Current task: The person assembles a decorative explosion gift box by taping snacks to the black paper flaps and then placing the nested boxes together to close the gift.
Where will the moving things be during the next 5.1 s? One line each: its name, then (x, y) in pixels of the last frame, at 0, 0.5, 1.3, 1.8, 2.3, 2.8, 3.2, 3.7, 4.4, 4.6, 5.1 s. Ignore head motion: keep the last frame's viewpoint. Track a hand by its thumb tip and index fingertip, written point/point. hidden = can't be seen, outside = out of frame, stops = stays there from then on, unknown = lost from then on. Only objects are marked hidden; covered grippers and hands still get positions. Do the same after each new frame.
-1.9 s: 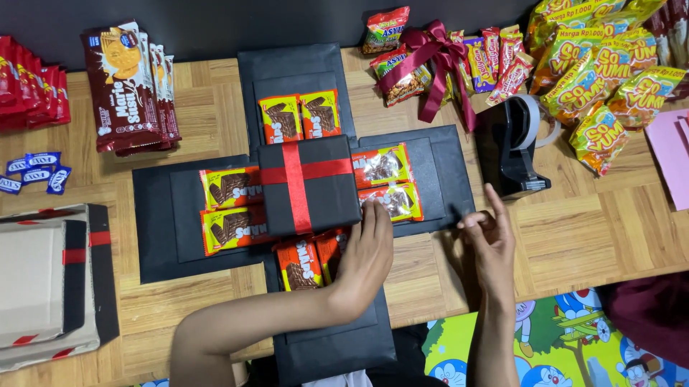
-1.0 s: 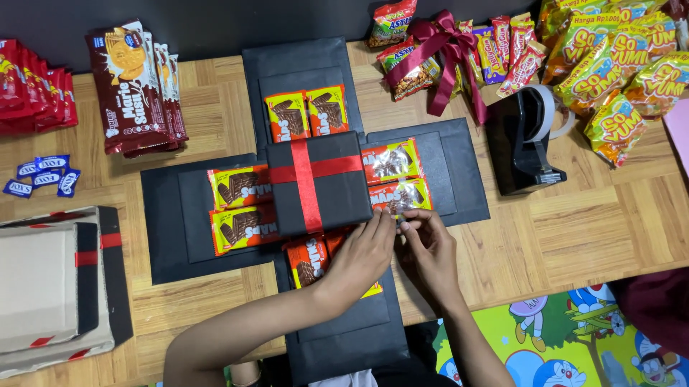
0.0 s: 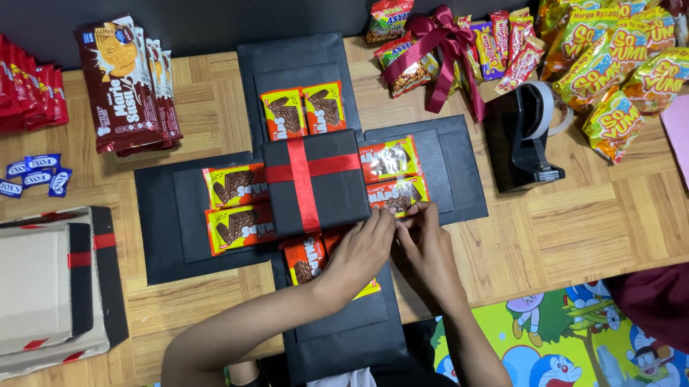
left hand: (382, 233)/(391, 213) (381, 233)/(389, 212) (381, 231)/(387, 212) (380, 225)/(383, 210) (393, 224)/(385, 211) (396, 224)/(384, 212) (396, 224)/(384, 212) (389, 222)/(384, 213) (385, 224)/(384, 211) (385, 223)/(385, 210) (389, 226)/(385, 211)
right hand: (399, 225)/(411, 212) (413, 236)/(401, 226) (425, 225)/(413, 218) (432, 223)/(429, 216) (395, 223)/(402, 218) (399, 225)/(403, 221) (398, 222)/(405, 221) (395, 218)/(406, 217) (408, 229)/(410, 225) stops

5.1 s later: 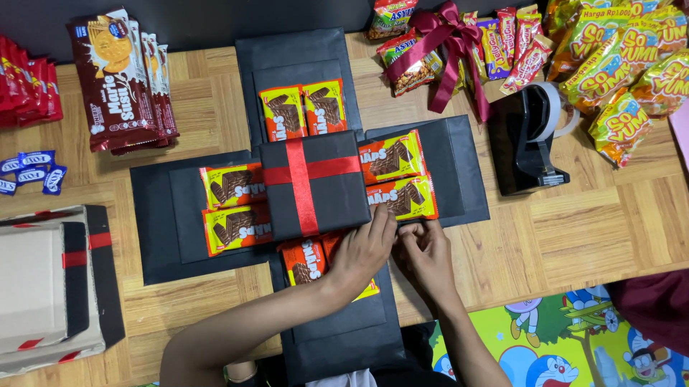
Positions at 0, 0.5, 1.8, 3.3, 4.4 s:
left hand: (391, 227)/(386, 212) (395, 225)/(385, 213) (383, 245)/(393, 225) (248, 186)/(248, 166) (248, 187)/(230, 163)
right hand: (405, 233)/(406, 225) (400, 220)/(402, 219) (447, 218)/(436, 221) (376, 161)/(368, 150) (375, 158)/(366, 147)

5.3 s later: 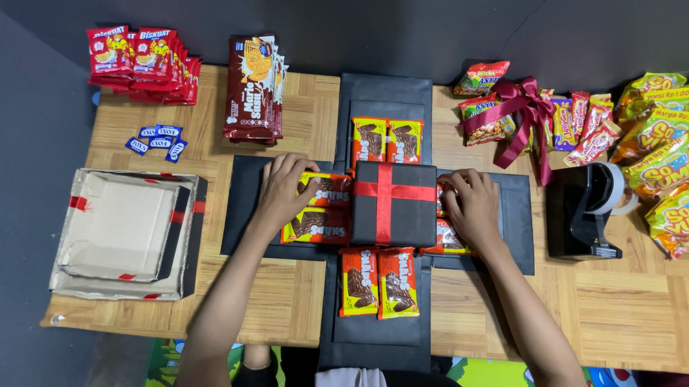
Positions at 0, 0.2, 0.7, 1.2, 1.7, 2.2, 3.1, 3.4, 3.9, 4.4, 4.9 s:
left hand: (317, 183)/(315, 173) (319, 182)/(314, 173) (320, 196)/(318, 169) (313, 247)/(324, 200) (306, 246)/(321, 198) (307, 245)/(322, 196) (303, 243)/(323, 195) (303, 244)/(324, 194) (302, 245)/(323, 197) (347, 317)/(336, 273) (345, 320)/(337, 285)
right hand: (448, 190)/(440, 183) (448, 189)/(441, 184) (446, 217)/(444, 184) (447, 251)/(443, 224) (448, 253)/(444, 223) (448, 253)/(444, 223) (450, 255)/(444, 223) (447, 255)/(444, 223) (449, 256)/(443, 224) (415, 316)/(418, 278) (416, 319)/(419, 285)

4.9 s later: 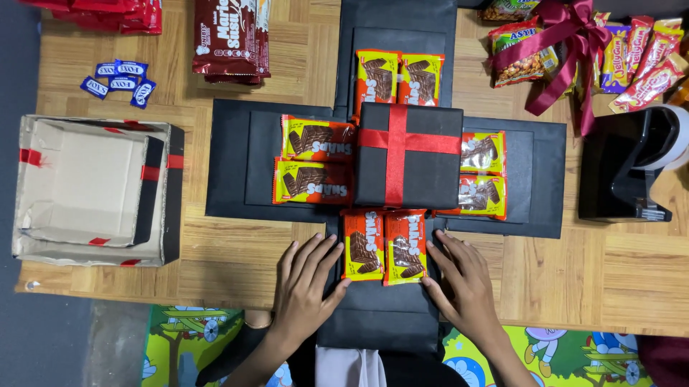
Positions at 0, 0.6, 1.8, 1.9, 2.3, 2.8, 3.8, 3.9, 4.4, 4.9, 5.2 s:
left hand: (347, 281)/(338, 246) (348, 280)/(343, 244) (351, 279)/(342, 245) (351, 278)/(341, 245) (353, 279)/(339, 243) (352, 278)/(339, 240) (353, 277)/(339, 243) (350, 277)/(339, 242) (324, 239)/(311, 203) (323, 231)/(309, 201) (314, 228)/(301, 201)
right hand: (424, 280)/(429, 245) (413, 282)/(432, 235) (416, 280)/(432, 245) (418, 280)/(429, 244) (418, 275)/(429, 242) (419, 276)/(429, 242) (419, 277)/(429, 243) (419, 277)/(428, 246) (478, 241)/(483, 220) (462, 240)/(468, 212) (465, 239)/(475, 215)

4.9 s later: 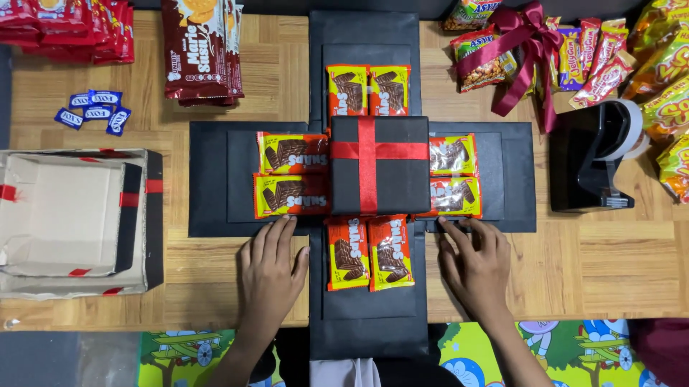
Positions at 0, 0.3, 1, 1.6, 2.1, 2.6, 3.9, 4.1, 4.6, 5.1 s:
left hand: (306, 248)/(290, 219) (297, 246)/(281, 220) (269, 195)/(268, 185) (295, 141)/(295, 127) (296, 140)/(286, 128) (296, 141)/(283, 130) (292, 133)/(284, 128) (317, 98)/(321, 80) (330, 104)/(326, 81) (330, 104)/(327, 87)
right hand: (443, 247)/(446, 219) (446, 246)/(453, 222) (453, 201)/(451, 177) (444, 136)/(436, 129) (444, 136)/(443, 128) (455, 142)/(438, 130) (449, 134)/(439, 121) (421, 103)/(416, 78) (409, 100)/(405, 78) (409, 106)/(403, 86)

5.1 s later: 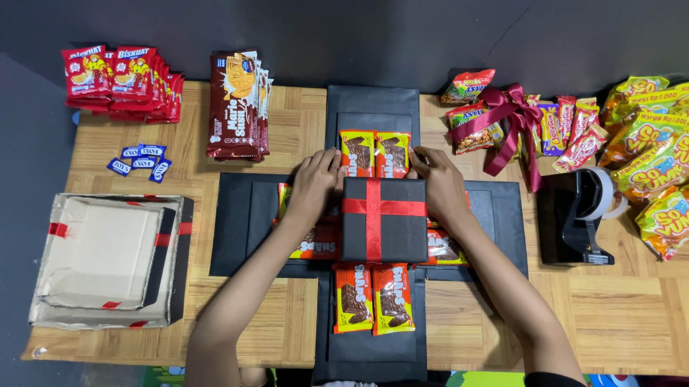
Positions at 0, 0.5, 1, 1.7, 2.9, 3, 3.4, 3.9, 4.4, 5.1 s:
black paper box flap with two Snaps packets: (375, 146) (375, 145) (380, 142) (386, 168) (384, 147) (382, 144) (378, 145) (377, 153) stops
left hand: (342, 168)/(340, 152) (334, 160)/(331, 142) (332, 162)/(336, 145) (326, 163)/(336, 171) (329, 162)/(334, 152) (331, 163)/(334, 147) (336, 166)/(339, 146) (252, 226)/(251, 203) (239, 240)/(239, 211) (260, 249)/(264, 212)
right hand: (412, 171)/(407, 154) (420, 165)/(413, 150) (424, 160)/(422, 138) (428, 165)/(419, 180) (428, 162)/(422, 149) (428, 162)/(424, 148) (426, 165)/(420, 148) (517, 232)/(512, 212) (523, 245)/(522, 220) (521, 248)/(524, 216)

